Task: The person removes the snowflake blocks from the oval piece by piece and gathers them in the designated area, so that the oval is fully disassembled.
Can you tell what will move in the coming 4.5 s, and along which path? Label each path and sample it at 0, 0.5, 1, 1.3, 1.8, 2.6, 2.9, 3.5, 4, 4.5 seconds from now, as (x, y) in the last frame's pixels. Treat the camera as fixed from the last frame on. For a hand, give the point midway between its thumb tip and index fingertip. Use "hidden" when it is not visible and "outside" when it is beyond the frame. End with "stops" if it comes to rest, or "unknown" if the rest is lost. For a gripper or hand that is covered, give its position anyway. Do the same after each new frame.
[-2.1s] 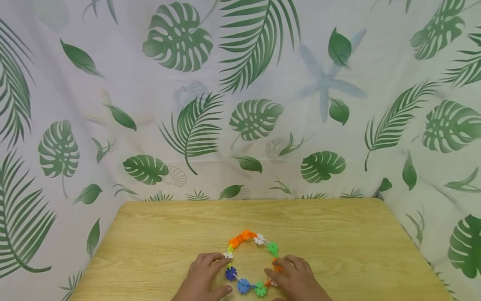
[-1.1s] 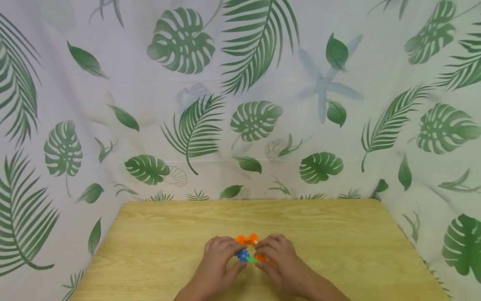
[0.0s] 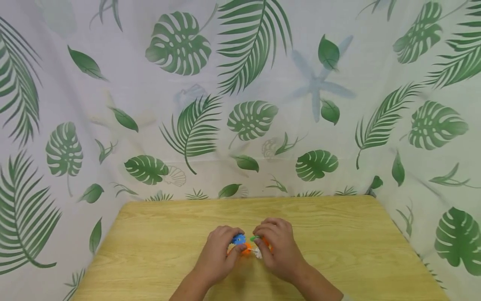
green snowflake block: (254, 238) (252, 235) (251, 235) (251, 236) (249, 238) (246, 239) (239, 235) (196, 227) (184, 235) (177, 242)
orange snowflake block: hidden hidden hidden hidden hidden (254, 242) (255, 240) (266, 239) stops
left hand: (253, 232) (255, 241) (254, 243) (252, 241) (255, 233) (251, 234) (244, 230) (205, 221) (194, 227) (188, 232)
right hand: (261, 230) (259, 230) (259, 231) (258, 232) (255, 235) (256, 238) (259, 237) (267, 235) stops

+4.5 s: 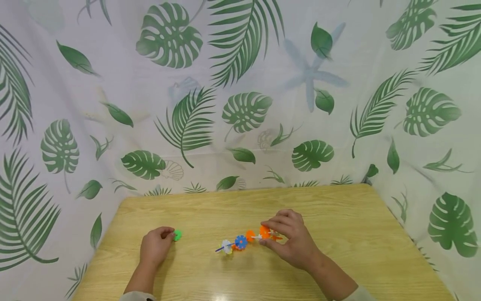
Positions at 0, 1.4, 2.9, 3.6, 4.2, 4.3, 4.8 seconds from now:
orange snowflake block: (265, 231) (263, 231) (253, 231) (250, 231) (249, 231) (249, 231) (230, 220)
left hand: (187, 225) (193, 217) (256, 225) (254, 224) (253, 225) (253, 225) (235, 214)
right hand: (266, 227) (264, 227) (256, 227) (261, 227) (264, 230) (264, 230) (268, 225)

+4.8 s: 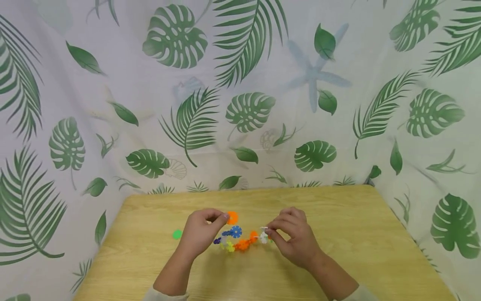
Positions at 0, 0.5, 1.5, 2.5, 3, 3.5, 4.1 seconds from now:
orange snowflake block: (232, 218) (216, 221) (181, 226) (166, 237) stops
left hand: (237, 212) (224, 215) (191, 219) (177, 229) (176, 230) (177, 230) (216, 209)

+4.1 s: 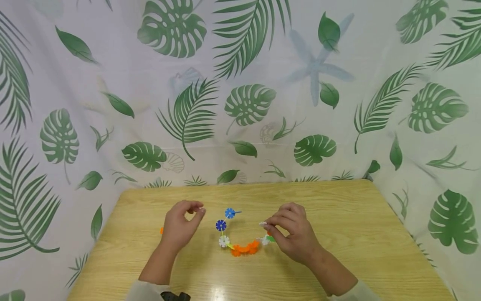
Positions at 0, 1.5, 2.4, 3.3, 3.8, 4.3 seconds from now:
oval chain of multicolored snowflake blocks: (244, 241) (247, 249) (248, 250) (250, 251) (253, 245) (254, 244)
white snowflake block: (264, 223) (261, 226) (261, 227) (240, 215) (211, 215) (192, 222)
orange snowflake block: hidden hidden (268, 231) (275, 228) stops
orange snowflake block: hidden hidden (274, 233) (281, 231) stops
left hand: (214, 204) (267, 216) (266, 217) (247, 206) (219, 211) (202, 215)

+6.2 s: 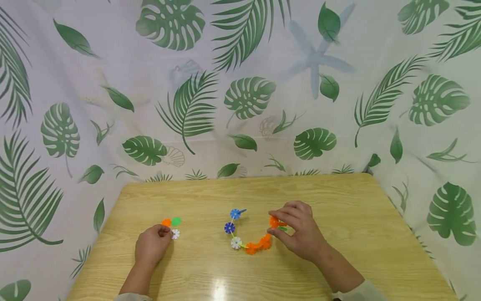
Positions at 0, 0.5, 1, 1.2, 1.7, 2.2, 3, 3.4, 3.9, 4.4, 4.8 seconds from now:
oval chain of multicolored snowflake blocks: (253, 237) (254, 238) (253, 238) (254, 241) (257, 244) (257, 243) (257, 244) (256, 243) (261, 235) stops
orange snowflake block: (274, 222) (274, 222) (269, 224) (267, 225) (265, 225) (264, 223) (261, 224) (258, 225) (218, 212) (179, 213) (167, 226)
orange snowflake block: (281, 224) (281, 224) (277, 226) (276, 226) (273, 226) (271, 226) (269, 226) (268, 227) (282, 221) stops
left hand: (184, 226) (191, 221) (237, 215) (254, 215) (267, 220) (266, 218) (264, 218) (259, 219) (225, 207) (189, 209) (177, 218)
right hand: (273, 218) (272, 217) (269, 219) (267, 219) (265, 220) (269, 219) (276, 222) (273, 222) (289, 217) stops

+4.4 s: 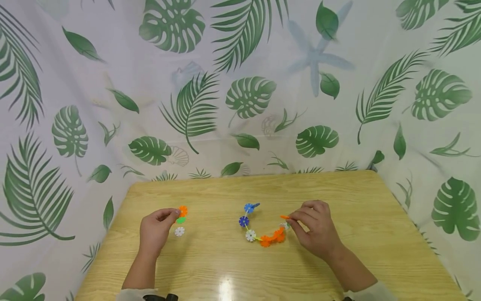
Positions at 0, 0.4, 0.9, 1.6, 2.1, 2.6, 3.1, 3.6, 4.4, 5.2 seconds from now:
orange snowflake block: (183, 211) (172, 223) (170, 232) stops
orange snowflake block: (285, 217) (284, 218) (283, 218) (281, 218) (280, 217) (276, 217) (273, 220) (271, 219) (263, 217) (193, 201)
left hand: (193, 207) (182, 216) (180, 224) (179, 226) (213, 210) (261, 211) (275, 215) (274, 214) (267, 213) (203, 199)
right hand: (291, 215) (291, 215) (289, 216) (287, 216) (286, 214) (282, 215) (280, 217) (278, 218) (273, 216) (282, 216)

